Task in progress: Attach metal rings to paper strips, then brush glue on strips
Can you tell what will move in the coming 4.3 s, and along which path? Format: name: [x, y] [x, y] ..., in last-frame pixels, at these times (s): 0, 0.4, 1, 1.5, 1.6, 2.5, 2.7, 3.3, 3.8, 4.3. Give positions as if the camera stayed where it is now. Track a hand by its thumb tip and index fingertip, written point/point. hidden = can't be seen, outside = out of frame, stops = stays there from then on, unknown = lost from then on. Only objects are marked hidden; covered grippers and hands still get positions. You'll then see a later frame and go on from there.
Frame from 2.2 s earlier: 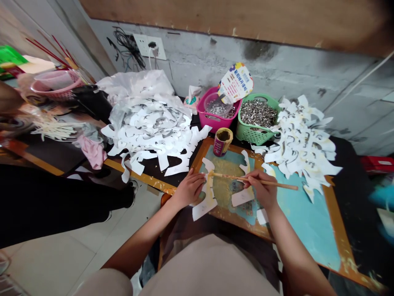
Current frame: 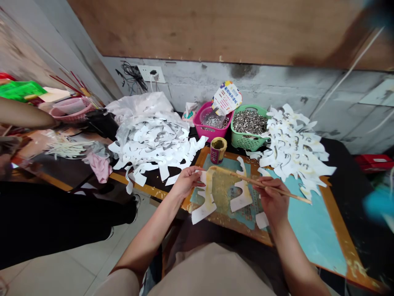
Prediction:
long wooden glue brush: [261, 184] [273, 186] [262, 194] [273, 201] [289, 195] [271, 201] [267, 195] [267, 197] [258, 199] [254, 204]
white notched paper strip: [208, 196] [206, 196] [207, 196] [207, 196] [207, 197] [208, 195] [208, 195] [206, 191] [205, 187] [203, 191]
left hand: [205, 173]/[204, 172] [202, 172]/[202, 172] [203, 173]/[203, 171] [202, 172]/[202, 170] [201, 173]/[201, 170] [204, 170]/[202, 169] [205, 169]/[202, 169] [205, 164]/[202, 161] [211, 217]/[208, 206] [188, 209]/[191, 205]
right hand: [263, 189]/[264, 187] [276, 190]/[277, 189] [263, 196]/[261, 193] [262, 199]/[260, 196] [279, 192]/[281, 189] [267, 200]/[267, 199] [270, 196]/[271, 196] [280, 197]/[279, 200] [256, 196]/[253, 196] [251, 201]/[249, 201]

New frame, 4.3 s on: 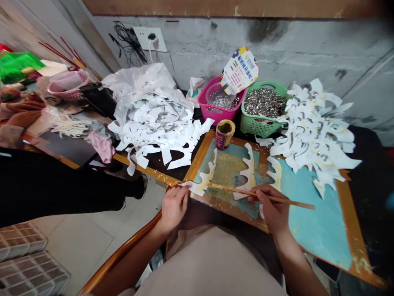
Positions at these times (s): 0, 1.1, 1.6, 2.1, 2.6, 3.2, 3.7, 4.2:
long wooden glue brush: [260, 195] [253, 202] [266, 199] [282, 191] [250, 204] [271, 203] [277, 204] [273, 210]
white notched paper strip: [206, 178] [202, 173] stops
left hand: [189, 194]/[192, 190] [190, 182]/[188, 179] [190, 182]/[189, 177] [188, 183]/[186, 179] [189, 182]/[188, 177] [192, 183]/[191, 178] [189, 180]/[189, 174] [190, 182]/[188, 178]
right hand: [257, 191]/[254, 191] [255, 200]/[251, 197] [263, 198]/[260, 193] [279, 191]/[280, 185] [253, 203]/[249, 197] [269, 199]/[267, 192] [271, 197]/[268, 192] [267, 205]/[263, 202]

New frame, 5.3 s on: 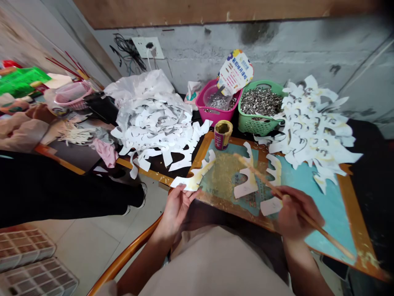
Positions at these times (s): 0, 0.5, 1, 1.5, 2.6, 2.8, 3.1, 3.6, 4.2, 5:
long wooden glue brush: [292, 205] [246, 200] [258, 203] [249, 203] [336, 217] [343, 222] [342, 223] [316, 204] [381, 208] [384, 222]
white notched paper strip: [198, 175] [199, 180] [200, 179] [200, 177] [206, 162] [224, 167] [220, 173] [217, 174] stops
left hand: [188, 185]/[186, 183] [189, 196]/[186, 197] [186, 198]/[187, 196] [193, 178]/[191, 173] [204, 157]/[197, 153] [226, 159]/[219, 153] [220, 150]/[213, 146] [205, 150]/[200, 143] [227, 139]/[218, 125] [263, 209]/[265, 199]
right hand: [283, 196]/[281, 189] [243, 198]/[239, 192] [250, 198]/[249, 190] [243, 200]/[240, 191] [340, 212]/[340, 208] [352, 216]/[347, 210] [350, 218]/[344, 211] [315, 196]/[317, 192] outside/[370, 200] outside/[390, 225]

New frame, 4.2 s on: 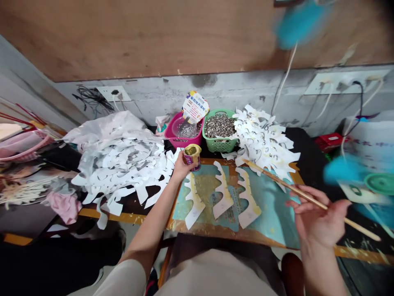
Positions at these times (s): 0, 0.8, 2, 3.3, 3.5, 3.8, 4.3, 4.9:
long wooden glue brush: [310, 198] [318, 208] [319, 200] hidden hidden hidden [285, 200] [215, 167]
small purple glue cup: [192, 156] [193, 156] [193, 156] [193, 156] [193, 156] [192, 156] [197, 161] [199, 164]
white notched paper strip: [223, 189] [223, 189] [223, 189] [251, 196] [251, 206] stops
white notched paper strip: [247, 195] [247, 195] [254, 191] [265, 199] [265, 210] stops
left hand: [198, 163]/[189, 152] [241, 223]/[241, 213] [240, 214]/[243, 215] [249, 222]/[251, 221] [267, 237]/[262, 218] [195, 164]/[178, 151] [199, 167]/[193, 154] [201, 168]/[196, 156]
right hand: [349, 202]/[303, 194] [327, 206]/[323, 209] [322, 202]/[315, 201] unknown

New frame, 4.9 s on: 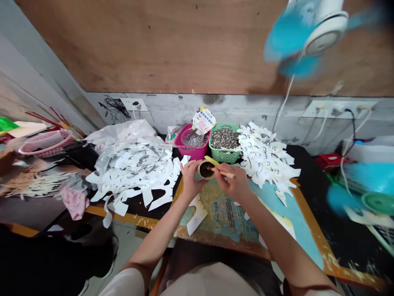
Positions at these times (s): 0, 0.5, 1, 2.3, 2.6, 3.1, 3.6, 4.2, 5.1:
long wooden glue brush: [222, 173] [251, 177] [244, 171] [258, 179] [261, 183] [257, 196] [247, 197] [225, 209] [195, 250]
small purple glue cup: [205, 170] [206, 171] [206, 166] [213, 167] [216, 167] stops
white notched paper strip: [169, 189] [169, 189] [169, 189] [169, 189] [169, 189] [169, 189] [171, 187] [183, 215] [185, 218]
left hand: [207, 175]/[203, 163] [208, 175]/[202, 164] [208, 172]/[201, 162] [213, 175]/[203, 162] [211, 177]/[207, 163] [192, 195]/[189, 196] [163, 202]/[167, 195] [183, 232]/[185, 222] [189, 230]/[182, 196]
right hand: [216, 170]/[217, 177] [239, 173]/[237, 180] [239, 167]/[237, 173] [273, 184]/[269, 180] [276, 187]/[272, 184] [269, 197]/[267, 196] [257, 197]/[252, 196] [218, 207]/[216, 205] [196, 254]/[187, 251]

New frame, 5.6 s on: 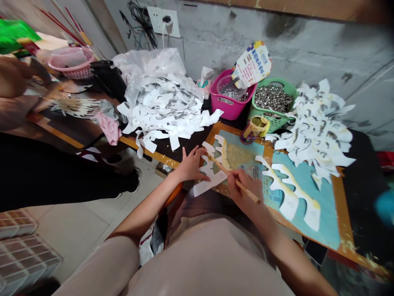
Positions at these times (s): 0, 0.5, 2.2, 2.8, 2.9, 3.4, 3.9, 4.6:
long wooden glue brush: [233, 178] [258, 201] hidden [386, 150] [360, 148] [285, 140] [302, 140] [366, 174]
small purple glue cup: [255, 129] [255, 129] [255, 129] [253, 129] [251, 128] [246, 131] [244, 132] [233, 128]
left hand: [210, 181]/[207, 150] [209, 185]/[208, 149] [240, 153]/[236, 127] [252, 138]/[250, 122] [249, 138]/[248, 122] [243, 137]/[242, 122] [243, 138]/[240, 122] [232, 133]/[230, 118]
right hand: [230, 178]/[228, 177] [247, 194]/[245, 202] unknown

